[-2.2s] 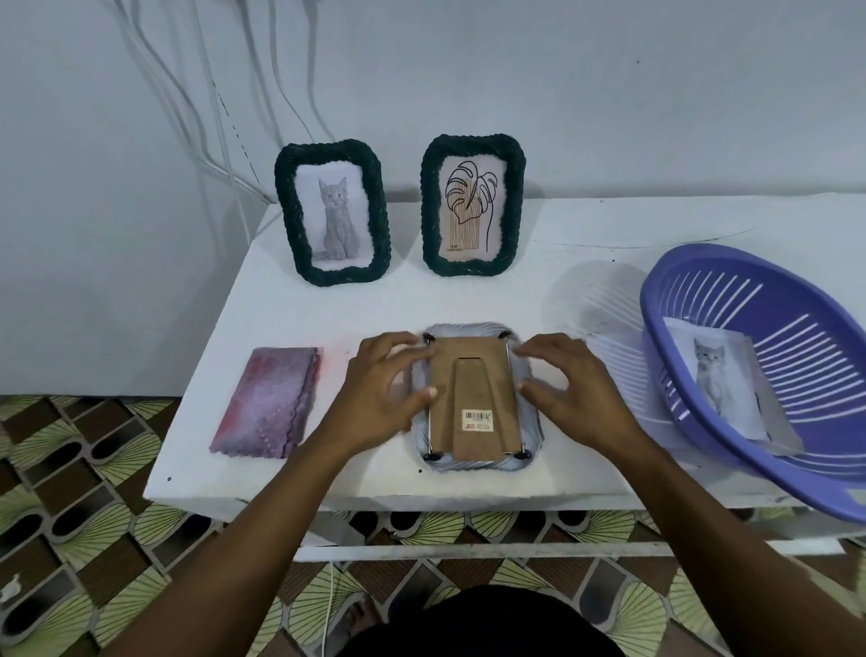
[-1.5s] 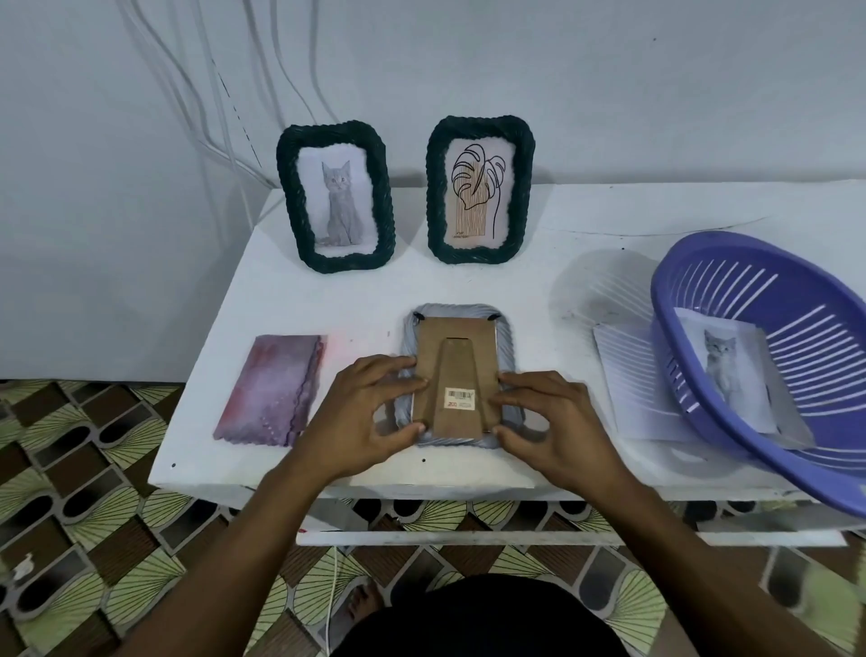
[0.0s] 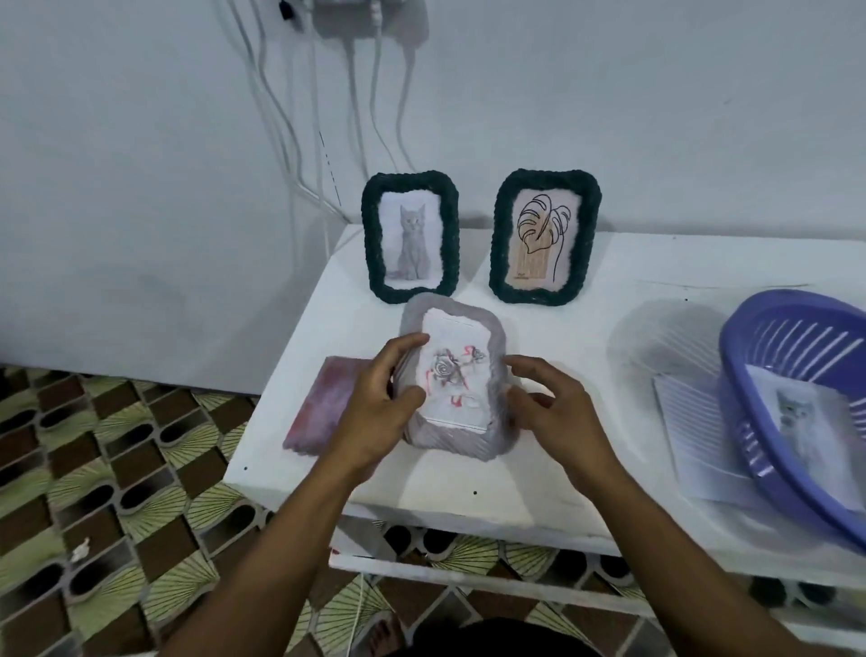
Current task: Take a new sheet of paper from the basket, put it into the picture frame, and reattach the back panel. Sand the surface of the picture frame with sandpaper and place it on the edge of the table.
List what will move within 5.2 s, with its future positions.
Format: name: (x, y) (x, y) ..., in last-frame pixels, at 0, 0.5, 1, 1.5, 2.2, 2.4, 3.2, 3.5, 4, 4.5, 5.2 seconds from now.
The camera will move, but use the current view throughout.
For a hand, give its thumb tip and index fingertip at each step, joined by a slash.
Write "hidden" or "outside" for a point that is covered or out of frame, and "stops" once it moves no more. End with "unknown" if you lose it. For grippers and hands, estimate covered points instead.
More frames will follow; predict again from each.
gray woven picture frame: (453, 375) (525, 417) (515, 416) (522, 414) (527, 413) (531, 412) (529, 412) (529, 415) (521, 420) (508, 424) (528, 421)
folded purple sandpaper: (325, 404) (325, 404) (364, 395) (485, 383) (487, 428) (503, 408) (497, 371) (497, 419) (384, 387) (359, 394) (333, 402)
left hand: (418, 394)/(432, 342) (484, 439)/(481, 386) (376, 397)/(378, 375) (494, 401)/(504, 381) (504, 451)/(533, 433) (509, 430)/(530, 419) (512, 388)/(525, 367) (514, 442)/(538, 429) (401, 391)/(406, 372) (394, 408)/(373, 361) (490, 420)/(489, 377)
right hand: (508, 387)/(503, 359) (562, 426)/(561, 403) (563, 426)/(562, 403) (562, 425)/(557, 405) (563, 425)/(556, 407) (563, 424)/(556, 406) (562, 422)/(557, 403) (563, 425)/(558, 404) (567, 423)/(560, 404) (564, 425)/(556, 403) (563, 421)/(565, 380)

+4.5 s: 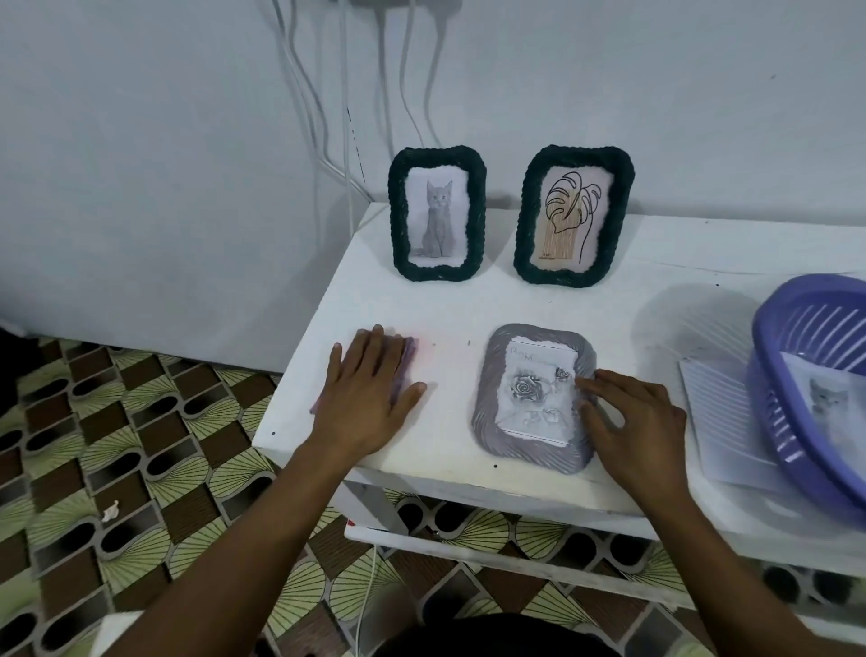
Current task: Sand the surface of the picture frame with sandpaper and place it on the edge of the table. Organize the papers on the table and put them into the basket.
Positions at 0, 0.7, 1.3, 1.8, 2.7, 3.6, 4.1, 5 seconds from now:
gray woven picture frame: (534, 397) (549, 396) (623, 298) (719, 219) (749, 217) (775, 225) stops
folded purple sandpaper: (382, 368) (356, 376) stops
white paper sheet with cat print on one side: (724, 424) (724, 424) (724, 424) (724, 424) (724, 424) (753, 410) (777, 347) (820, 336)
left hand: (418, 381)/(397, 336) (513, 396)/(513, 354) (581, 309)/(601, 260) (660, 249)/(711, 195) (715, 261)/(722, 199) (722, 416)/(753, 388) (734, 360)/(779, 320) (788, 349)/(815, 239)
right hand: (587, 404)/(579, 383) (586, 400)/(590, 359) (680, 314)/(689, 269) (783, 248)/(778, 209) (807, 252)/(810, 215) (807, 346)/(805, 316) (835, 345)/(845, 309) outside

